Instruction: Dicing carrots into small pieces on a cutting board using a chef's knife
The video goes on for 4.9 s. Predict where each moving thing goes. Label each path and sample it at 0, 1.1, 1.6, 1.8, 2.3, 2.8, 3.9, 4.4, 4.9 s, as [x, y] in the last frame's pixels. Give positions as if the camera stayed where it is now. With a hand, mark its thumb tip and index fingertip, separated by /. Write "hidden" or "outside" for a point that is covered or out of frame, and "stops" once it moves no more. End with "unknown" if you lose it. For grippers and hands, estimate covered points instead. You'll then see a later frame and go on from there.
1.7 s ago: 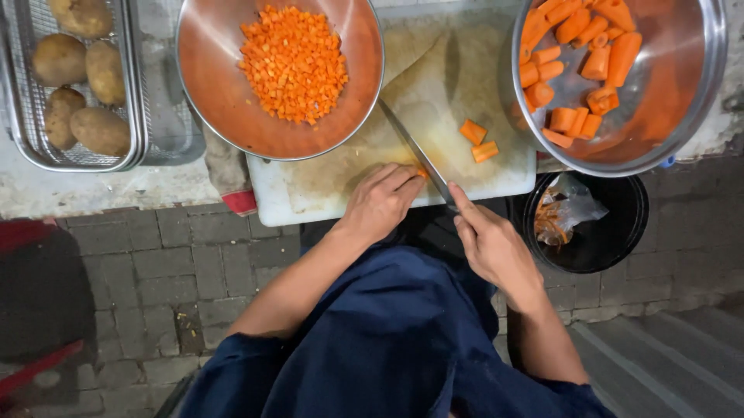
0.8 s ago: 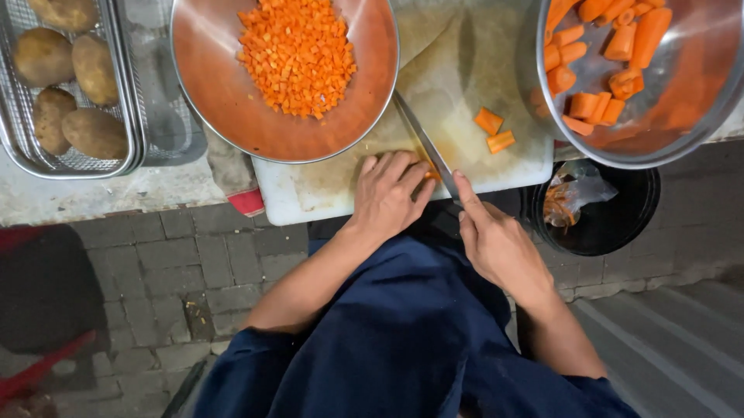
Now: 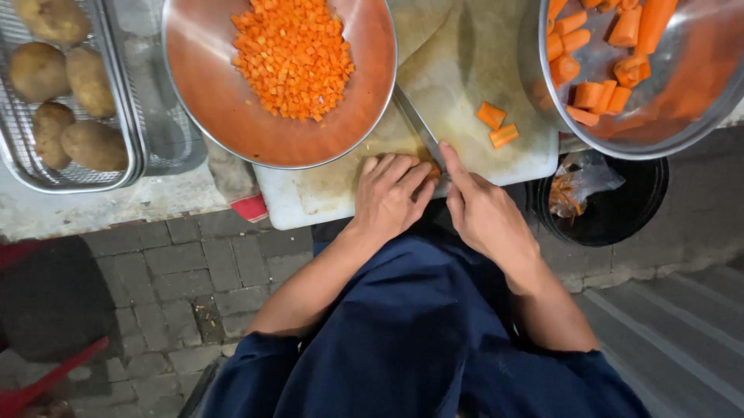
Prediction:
chef's knife: [430, 144] [430, 150] [436, 141] [462, 138] [456, 184] [496, 222] [452, 198] [525, 184] [561, 176]
bunch of carrot sticks: [431, 171] [426, 168] [428, 164] [437, 157] [440, 158] [444, 159] hidden hidden hidden
left hand: [435, 177]/[431, 169] [424, 174]/[422, 169] [424, 172]/[424, 174] [430, 164]/[426, 165] [476, 214]/[495, 190] [442, 162]/[439, 127] [327, 6]/outside [254, 75]/[311, 1] [476, 131]/[477, 127]
right hand: [453, 189]/[443, 146] [452, 205]/[443, 154] [459, 192]/[452, 142] [481, 198]/[482, 150] [479, 233]/[495, 221] [520, 260]/[514, 236] [466, 266]/[476, 239] [522, 249]/[537, 227] [546, 243]/[567, 219]

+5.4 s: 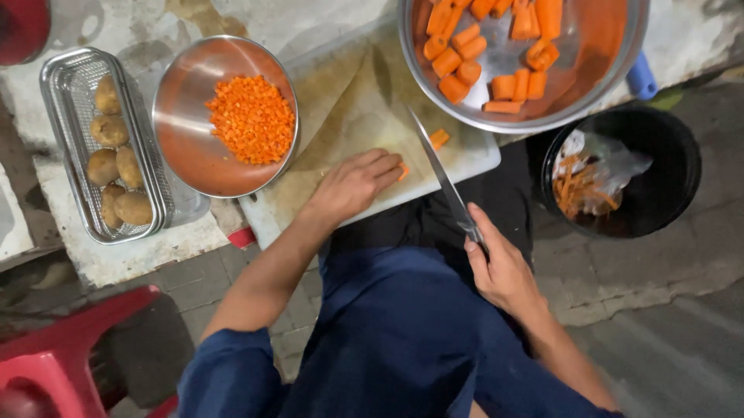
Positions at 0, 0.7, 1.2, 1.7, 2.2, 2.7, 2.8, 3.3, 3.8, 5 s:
chef's knife: [453, 200] [420, 200] [419, 196] [418, 202] [415, 199] [412, 200] [418, 202] [452, 199] [443, 199] [405, 179]
flat carrot slab: [401, 171] [394, 167] [394, 169] [392, 163] [388, 164] [390, 167] [394, 171] [395, 175] [400, 175] [390, 173]
left hand: [394, 179]/[402, 172] [382, 184]/[401, 173] [385, 186]/[399, 177] [378, 179]/[395, 174] [381, 183]/[393, 177] [386, 185]/[393, 179] [387, 184]/[393, 179] [391, 184]/[395, 162] [406, 183]/[400, 166] [393, 181]/[396, 175]
right hand: [473, 242]/[474, 201] [451, 252]/[433, 211] [452, 249]/[433, 209] [449, 262]/[435, 216] [451, 254]/[429, 214] [442, 245]/[426, 204] [448, 241]/[430, 204] [472, 248]/[466, 206] [466, 250]/[455, 211] [438, 234]/[420, 191]

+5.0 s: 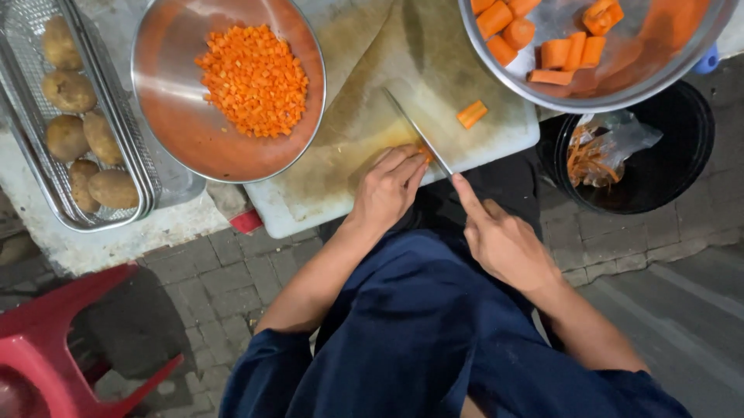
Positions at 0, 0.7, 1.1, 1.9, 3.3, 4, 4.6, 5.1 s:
chef's knife: [439, 160] [417, 132] [409, 122] [407, 122] [403, 125] [407, 132] [418, 163] [524, 217]
left hand: [428, 162]/[431, 156] [423, 166]/[427, 159] [419, 168]/[421, 159] [414, 162]/[416, 159] [410, 161]/[409, 155] [409, 157]/[411, 153] [453, 181]/[460, 175] [404, 122]/[414, 91]
right hand: [474, 221]/[457, 174] [451, 198]/[437, 145] [444, 182]/[429, 126] [440, 182]/[428, 130] [434, 190]/[422, 136] [436, 192]/[426, 140] [460, 219]/[473, 194] [556, 263]/[546, 232]

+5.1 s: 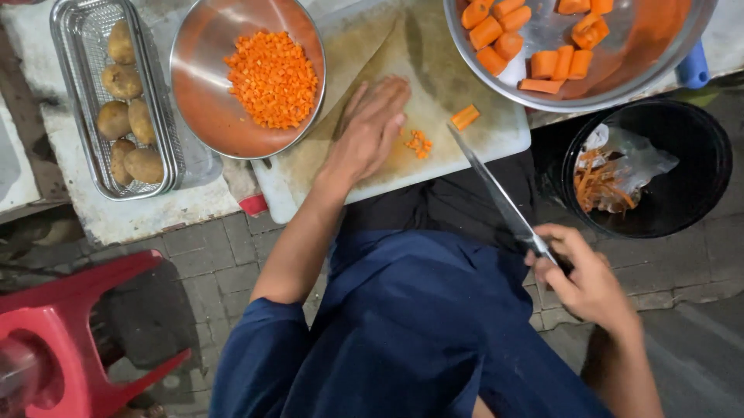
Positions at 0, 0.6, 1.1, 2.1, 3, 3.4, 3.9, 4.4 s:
chef's knife: [514, 217] [422, 159] [381, 148] [511, 163] [494, 181] [469, 181] [445, 173] [436, 153]
flat carrot slab: [465, 117] [465, 117] [465, 117] [465, 117] [439, 135] [427, 143] [418, 138] [414, 142]
left hand: [398, 115]/[410, 90] [440, 123]/[419, 90] [354, 96]/[326, 56] [297, 46]/[293, 66] [446, 134]/[454, 141] [416, 149]/[425, 145] [407, 152]/[422, 145] [405, 157]/[415, 145]
right hand: [543, 263]/[535, 232] [435, 199]/[433, 180] [393, 225]/[395, 200] [504, 230]/[520, 204] [504, 229]/[510, 196] [488, 225]/[480, 185] [480, 228]/[460, 185] [470, 201]/[450, 154]

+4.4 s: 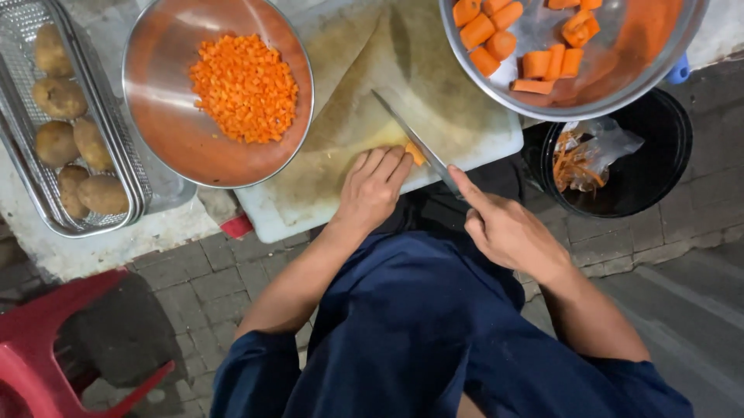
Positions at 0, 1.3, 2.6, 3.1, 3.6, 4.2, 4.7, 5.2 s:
chef's knife: [437, 165] [471, 179] [413, 138] [408, 137] [404, 136] [403, 136] [431, 183] [493, 198]
left hand: [405, 170]/[413, 155] [423, 157]/[417, 142] [404, 160]/[408, 160] [404, 160]/[409, 161] [399, 155]/[399, 158] [395, 159]/[400, 157] [440, 175]/[436, 174] [390, 121]/[392, 98]
right hand: [474, 213]/[452, 166] [492, 220]/[481, 172] [446, 197]/[431, 147] [442, 194]/[427, 145] [437, 196]/[422, 143] [433, 184]/[422, 134] [464, 228]/[477, 206] [513, 234]/[509, 213]

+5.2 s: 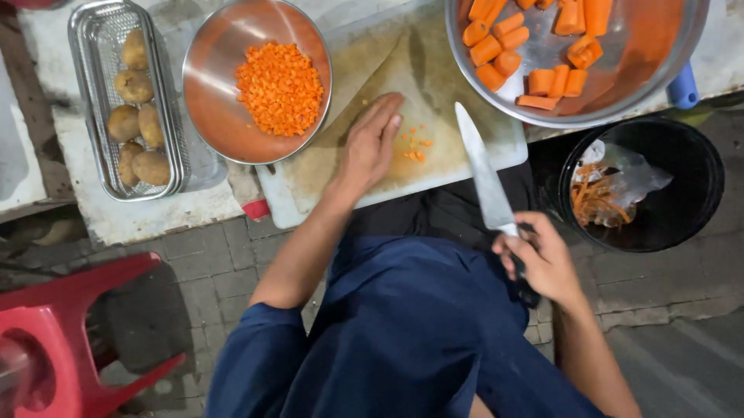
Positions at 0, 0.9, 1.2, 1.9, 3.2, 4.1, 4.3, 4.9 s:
chef's knife: [495, 202] [415, 193] [476, 171] [430, 171] [469, 206] [398, 209] [405, 204] [456, 190]
stubby carrot chunk: [584, 52] [584, 52] [584, 52] [584, 52] hidden [518, 335] [464, 328] [388, 143]
left hand: [397, 117]/[401, 98] [217, 19]/outside [369, 124]/[385, 111] [368, 162]/[376, 139] [564, 35]/[590, 48] [431, 176]/[448, 158] [380, 172]/[391, 147] [392, 153]/[383, 136]
right hand: [513, 239]/[510, 217] [434, 243]/[434, 223] [475, 223]/[484, 204] [451, 215]/[447, 192] [481, 249]/[478, 235] [418, 240]/[412, 222] [421, 237]/[416, 217] [470, 239]/[472, 202]

